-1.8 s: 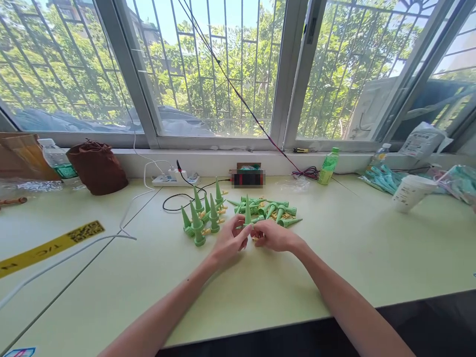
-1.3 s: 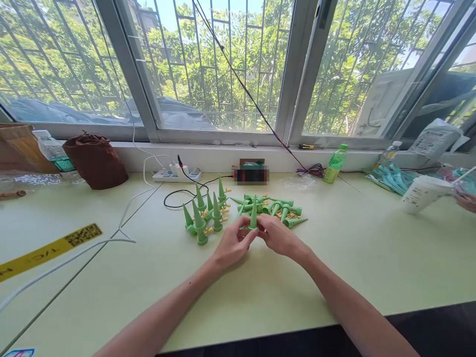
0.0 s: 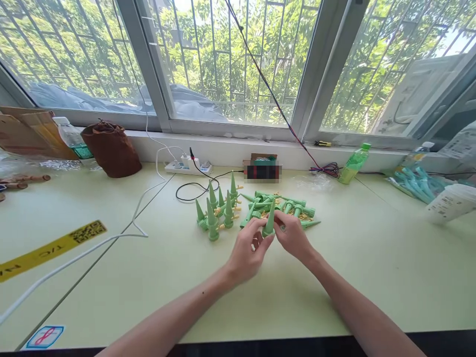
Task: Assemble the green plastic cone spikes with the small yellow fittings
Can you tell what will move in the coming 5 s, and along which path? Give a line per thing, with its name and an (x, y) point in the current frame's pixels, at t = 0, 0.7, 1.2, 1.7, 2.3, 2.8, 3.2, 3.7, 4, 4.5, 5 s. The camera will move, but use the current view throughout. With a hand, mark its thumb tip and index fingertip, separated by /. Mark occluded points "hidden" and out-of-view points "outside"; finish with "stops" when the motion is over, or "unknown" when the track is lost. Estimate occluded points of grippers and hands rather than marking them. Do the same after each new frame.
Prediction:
green plastic cone spike: (269, 223) (261, 212) (259, 210) (259, 212) (260, 215) (259, 213) (262, 218) stops
left hand: (273, 236)/(274, 229) (268, 224)/(266, 222) (267, 223)/(263, 221) (265, 225)/(263, 219) (265, 226)/(261, 220) (267, 225)/(261, 221) (267, 230)/(263, 224) (266, 230)/(263, 223) (267, 226)/(261, 224) (266, 227)/(259, 225) (266, 227)/(264, 223)
right hand: (272, 222)/(267, 225) (277, 208)/(271, 206) (276, 218)/(271, 216) (273, 220)/(267, 218) (272, 217)/(269, 217) (270, 219)/(268, 219) (271, 217)/(273, 228) (270, 214)/(277, 229) (270, 215)/(268, 216) (268, 219)/(266, 222) (270, 218)/(274, 231)

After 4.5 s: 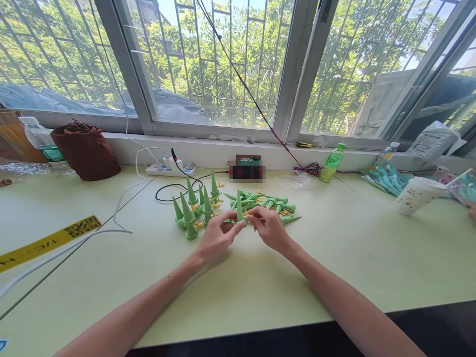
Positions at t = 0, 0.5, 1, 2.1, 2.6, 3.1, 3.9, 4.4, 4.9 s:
green plastic cone spike: (239, 212) (241, 214) (241, 211) (244, 215) (246, 220) (245, 217) stops
right hand: (249, 216)/(247, 220) (250, 215)/(255, 228) (249, 215)/(257, 227) (252, 214)/(258, 230) (252, 212)/(260, 233) (252, 211)/(255, 227) (252, 211)/(255, 223) (249, 215)/(254, 225) (250, 214)/(256, 228)

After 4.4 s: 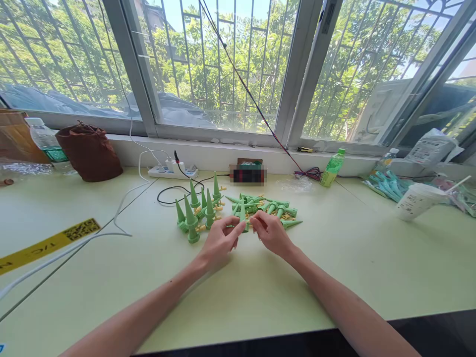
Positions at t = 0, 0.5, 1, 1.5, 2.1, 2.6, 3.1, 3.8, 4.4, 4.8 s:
green plastic cone spike: (242, 215) (245, 217) (246, 216) (245, 222) (248, 230) (247, 228) (248, 216) (247, 225) (246, 223) (246, 219)
left hand: (248, 226)/(244, 231) (249, 227)/(245, 223) (244, 221)/(242, 215) (243, 218)/(243, 219) (247, 226)/(243, 217) (248, 229)/(245, 216) (241, 218)/(240, 231) (246, 222)/(246, 235) (249, 229)/(248, 231) (241, 215)/(242, 237)

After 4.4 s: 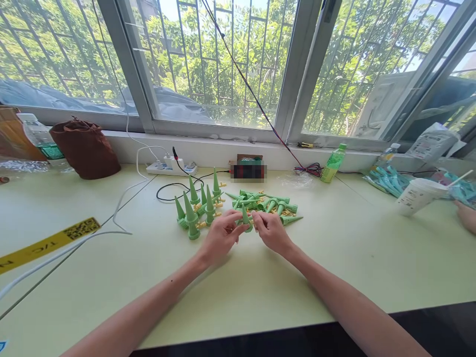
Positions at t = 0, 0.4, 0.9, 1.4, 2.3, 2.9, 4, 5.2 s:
green plastic cone spike: (246, 219) (246, 216) (248, 221) (251, 230) (248, 215) (248, 218) stops
left hand: (249, 225)/(249, 227) (242, 211)/(242, 234) (246, 217)/(248, 237) (252, 228)/(245, 233) (241, 212)/(243, 237) (243, 214)/(251, 238) (249, 225)/(248, 230) (246, 215)/(246, 241)

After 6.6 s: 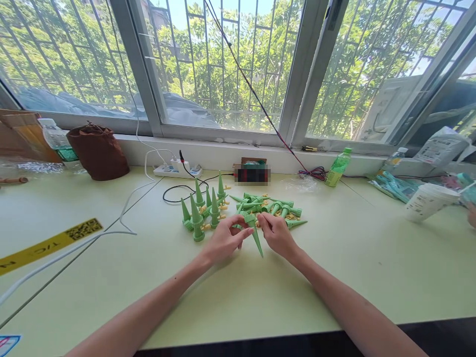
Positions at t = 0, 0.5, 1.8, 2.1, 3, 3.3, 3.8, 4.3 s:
green plastic cone spike: (254, 232) (252, 226) (253, 226) (252, 225) (252, 219) (252, 224) (254, 234) (252, 226)
left hand: (256, 229)/(247, 232) (254, 229)/(251, 222) (250, 219)/(252, 238) (254, 228)/(249, 237) (246, 214)/(247, 234) (251, 218)/(251, 241) (256, 230)/(247, 230) (255, 231)/(251, 224)

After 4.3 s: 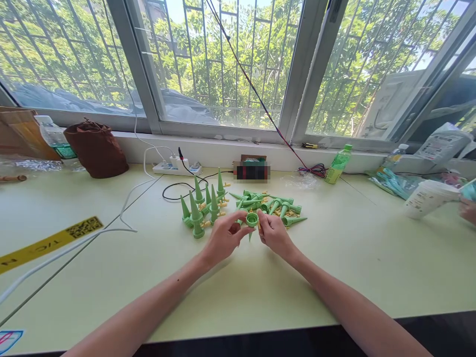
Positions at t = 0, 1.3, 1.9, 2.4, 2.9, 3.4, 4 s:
green plastic cone spike: (251, 223) (248, 229) (249, 227) (249, 227) (247, 232) stops
right hand: (257, 210)/(263, 232) (251, 219)/(259, 230) (252, 218)/(258, 232) (250, 219)/(258, 231) (249, 221)/(255, 235) (248, 224)/(259, 237) (246, 225)/(256, 235)

